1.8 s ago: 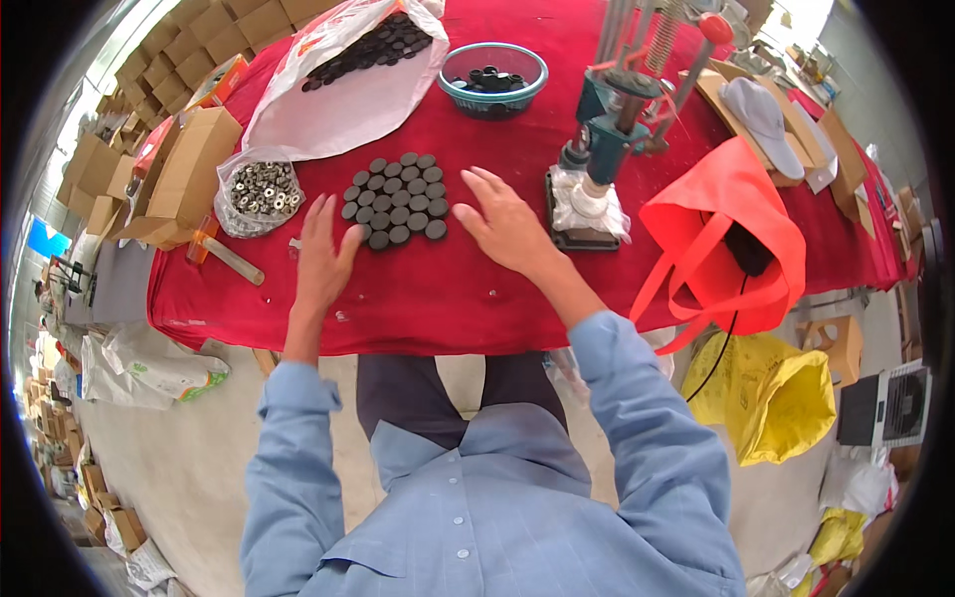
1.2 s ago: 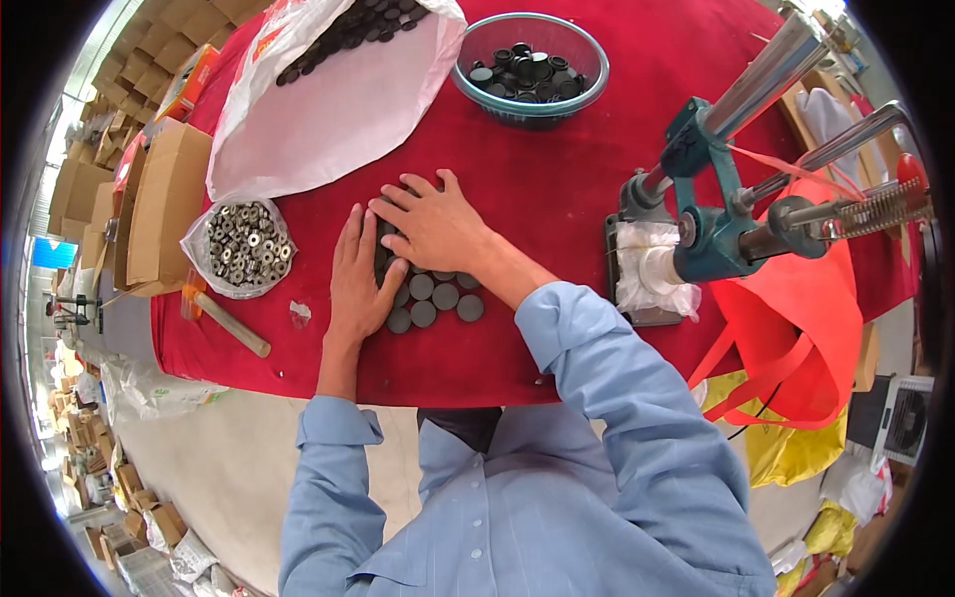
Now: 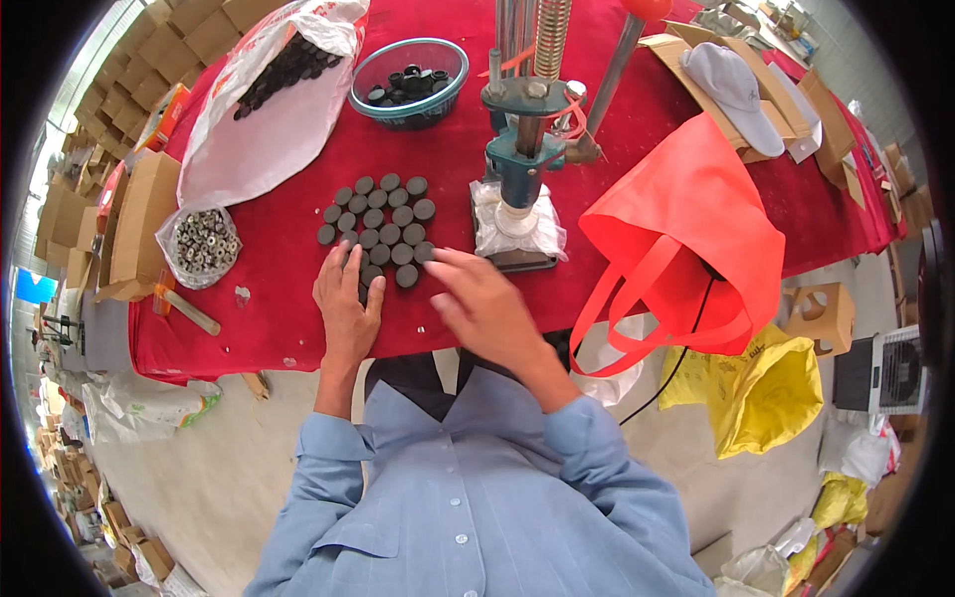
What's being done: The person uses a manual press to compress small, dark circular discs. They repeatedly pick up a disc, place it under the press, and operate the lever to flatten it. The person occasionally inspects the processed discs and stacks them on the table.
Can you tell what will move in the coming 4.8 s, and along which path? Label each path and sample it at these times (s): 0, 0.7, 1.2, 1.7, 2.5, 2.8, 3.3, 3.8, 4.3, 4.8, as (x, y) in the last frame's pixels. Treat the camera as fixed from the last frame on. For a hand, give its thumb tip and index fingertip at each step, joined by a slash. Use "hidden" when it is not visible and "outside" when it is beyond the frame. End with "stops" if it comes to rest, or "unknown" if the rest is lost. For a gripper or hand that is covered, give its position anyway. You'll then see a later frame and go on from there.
red fabric tote bag: (686, 231) (698, 227) (692, 225) (699, 231) (703, 230) (710, 239) (730, 228) (733, 215) (720, 207) (717, 220)
dark round disc: (424, 252) (424, 252) (447, 246) (501, 222) hidden hidden hidden hidden hidden hidden
left hand: (378, 281)/(355, 246) (429, 274)/(428, 255) (456, 262)/(438, 234) (514, 231)/(496, 194) (637, 209)/(612, 199) (637, 218)/(646, 210) (688, 199)/(697, 185) (682, 198)/(692, 191) (666, 189)/(683, 176) (650, 215)/(658, 199)
right hand: (437, 303)/(433, 264) (608, 264)/(632, 222) (628, 292)/(642, 262) (593, 283)/(600, 255) (730, 304)/(712, 299) (726, 308)/(713, 298) (667, 277)/(674, 248) (694, 226)/(683, 196) (690, 213)/(686, 209) (684, 246)/(694, 236)

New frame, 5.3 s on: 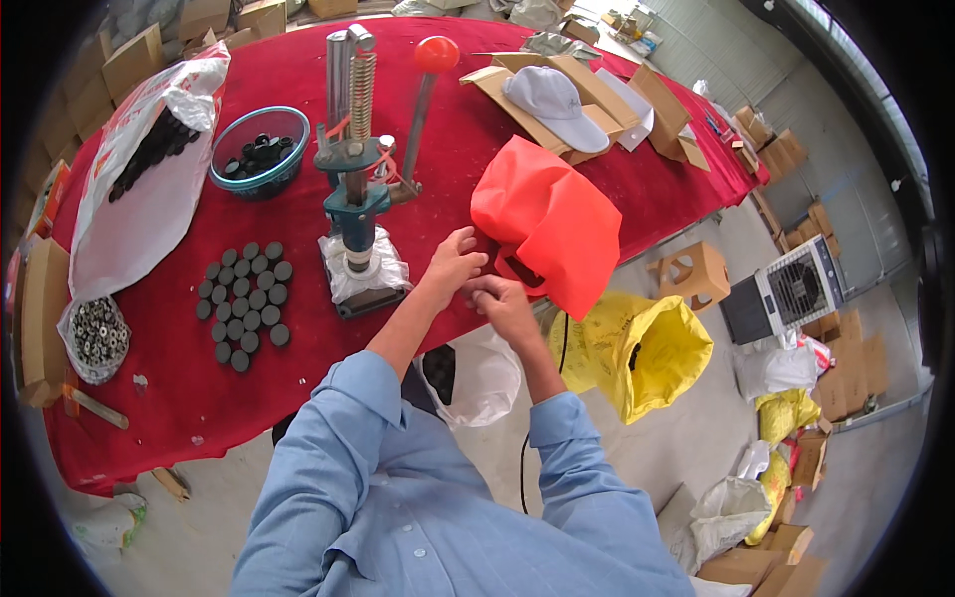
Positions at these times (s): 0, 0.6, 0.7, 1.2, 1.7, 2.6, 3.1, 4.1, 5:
red fabric tote bag: (549, 221) (556, 218) (572, 216) (576, 216) (564, 225) (552, 231) stops
left hand: (483, 257)/(468, 229) (529, 208)/(527, 205) (559, 211)/(559, 206) (573, 219)/(577, 213) (551, 221)/(552, 226) (235, 390)/(216, 373) (260, 362)/(242, 348) (292, 352)/(282, 327) (280, 377)/(268, 355)
right hand: (474, 294)/(462, 289) (498, 272)/(509, 251) (517, 265)/(533, 243) (533, 254)/(556, 242) (456, 241)/(454, 223) (480, 265)/(495, 229) (447, 286)/(460, 245) (404, 304)/(420, 260) (399, 314)/(411, 269)

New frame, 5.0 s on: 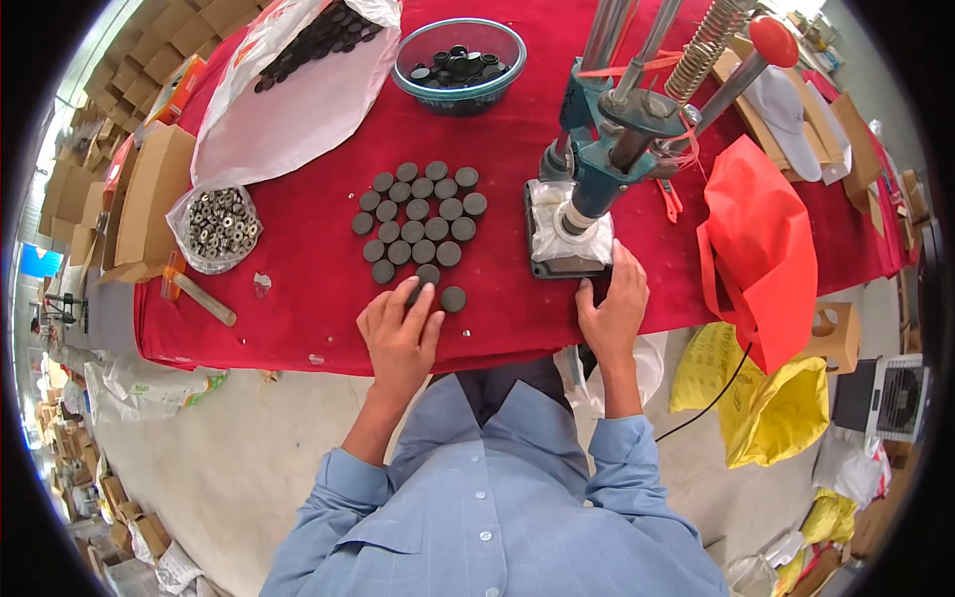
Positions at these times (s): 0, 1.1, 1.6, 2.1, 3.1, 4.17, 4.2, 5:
press lever with red ball knob: (771, 42) (771, 42) (740, 35) (739, 27) (739, 27) (705, 363) (711, 355) (745, 35)
dark round disc: hidden (615, 199) (615, 199) (643, 216) (565, 227) hidden hidden hidden
dark round disc: (452, 298) (567, 227) (562, 224) (495, 278) (484, 275) (504, 268) (512, 262) (555, 229)
left hand: (437, 315)/(431, 289) (578, 236)/(560, 186) (568, 231)/(552, 186) (496, 290)/(492, 259) (571, 237)/(561, 186) (509, 280)/(499, 242) (515, 274)/(500, 233) (577, 235)/(555, 185)
right hand: (589, 283)/(618, 240) (736, 106)/(744, 69) (758, 43)/(735, 3) (636, 225)/(642, 203) (746, 129)/(745, 100) (712, 367)/(699, 350) (715, 364)/(703, 348) (763, 10)/(742, 23)

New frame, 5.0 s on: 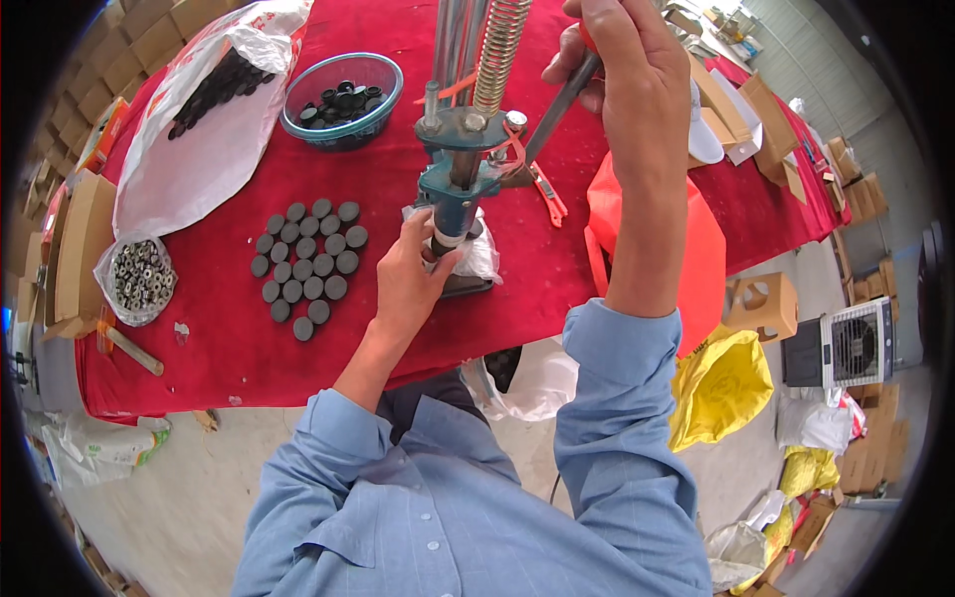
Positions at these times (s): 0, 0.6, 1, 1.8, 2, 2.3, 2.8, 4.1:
press lever with red ball knob: (604, 27) (655, 244) (594, 354) (627, 55) (652, 91) (636, 301) (610, 334) (622, 322)
dark round disc: (433, 251) hidden hidden hidden (527, 224) stops
dark round disc: (357, 236) (357, 236) (370, 239) (433, 241) hidden hidden hidden (505, 229)
left hand: (458, 253)/(429, 208) (442, 257)/(422, 220) (373, 256)/(366, 234) (459, 248)/(427, 212) (469, 248)/(436, 206) (405, 243)/(394, 210) (358, 234)/(358, 209) (363, 296)/(361, 268)
right hand: outside/(574, 12) (643, 238)/(634, 210) (576, 362)/(581, 336) (609, 22)/(584, 38) (625, 76)/(610, 73) (623, 314)/(623, 269) (592, 345)/(595, 307) (613, 339)/(603, 292)

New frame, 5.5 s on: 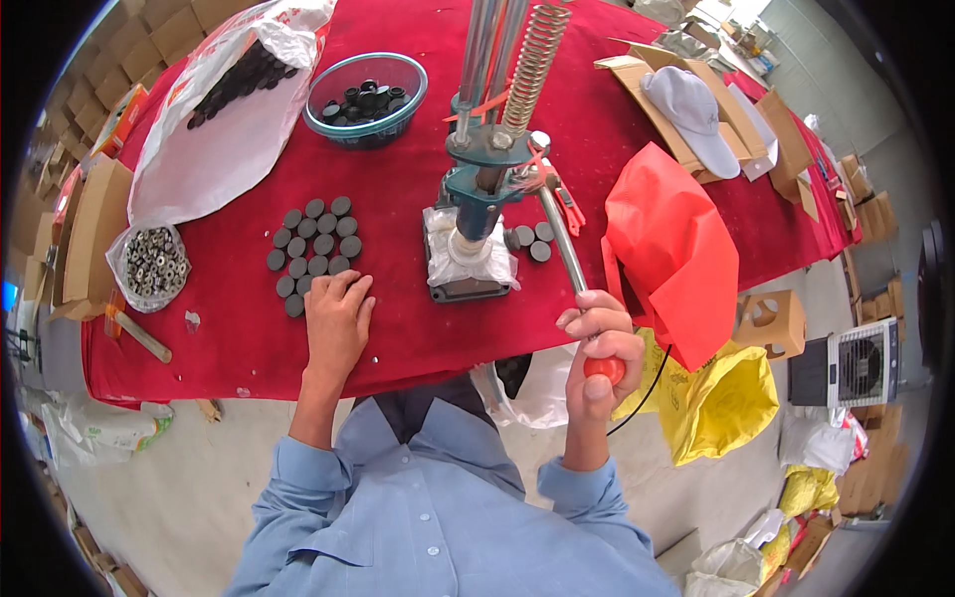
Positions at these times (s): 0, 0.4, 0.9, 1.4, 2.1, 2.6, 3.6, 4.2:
press lever with red ball knob: (604, 369) (675, 220) (677, 163) (607, 364) (666, 140) (608, 364) (677, 161) (601, 365)
dark round disc: hidden (381, 279) (455, 245) hidden hidden hidden hidden hidden
dark round disc: hidden (316, 328) (316, 328) (316, 328) (454, 247) hidden hidden hidden
dark round disc: hidden hidden (357, 327) (357, 327) (357, 327) (357, 327) (471, 258) hidden
left hand: (367, 301)/(365, 277) (390, 292)/(376, 254) (479, 257)/(452, 211) (324, 337)/(315, 319) (456, 259)/(434, 221) (433, 278)/(419, 256) (485, 259)/(456, 212) (321, 270)/(286, 247)
right hand: (598, 388)/(591, 348) (671, 205)/(638, 186) (672, 139)/(634, 139) (600, 385)/(582, 339) (654, 106)/(615, 125) (595, 386)/(579, 340) (673, 133)/(624, 154) (594, 389)/(571, 347)

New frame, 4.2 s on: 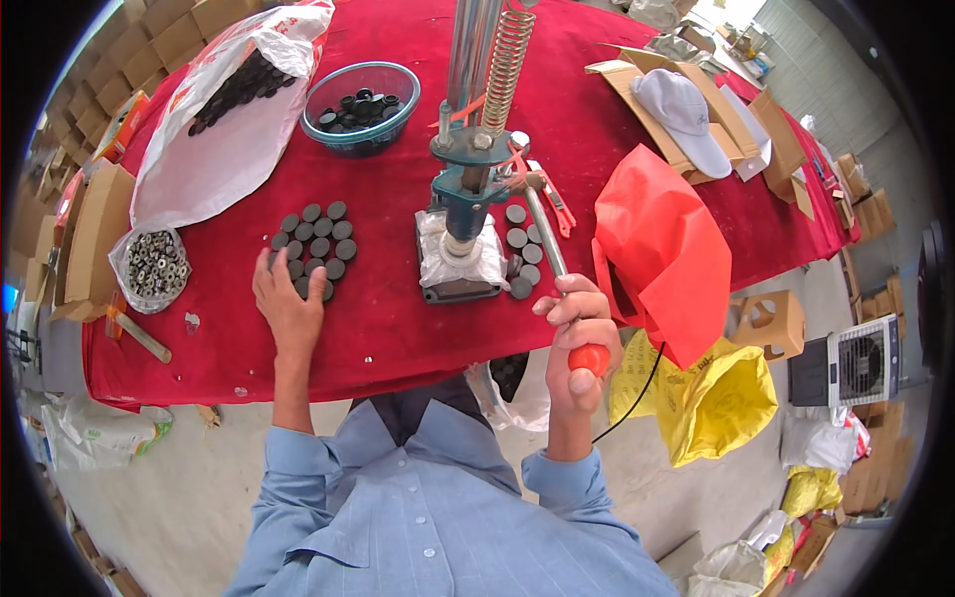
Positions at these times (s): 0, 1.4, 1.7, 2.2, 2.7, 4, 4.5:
press lever with red ball knob: (589, 360) (649, 155) (635, 91) (645, 153) (602, 352) (611, 342) (637, 114)
dark round disc: hidden (389, 299) (429, 277) (446, 251) hidden hidden hidden
dark round disc: hidden hidden hidden hidden hidden (407, 253) (432, 251)
dark round disc: (281, 240) (292, 221) stops
left hand: (319, 272)/(285, 250) (408, 319)/(404, 289) (440, 291)/(419, 257) (450, 259)/(433, 231) (416, 296)/(418, 273) (407, 266)/(407, 245) (435, 262)/(413, 226)
right hand: (581, 382)/(560, 343) (643, 135)/(601, 133) (633, 60)/(586, 84) (639, 136)/(597, 137) (593, 376)/(572, 327) (600, 366)/(576, 314) (629, 86)/(587, 114)

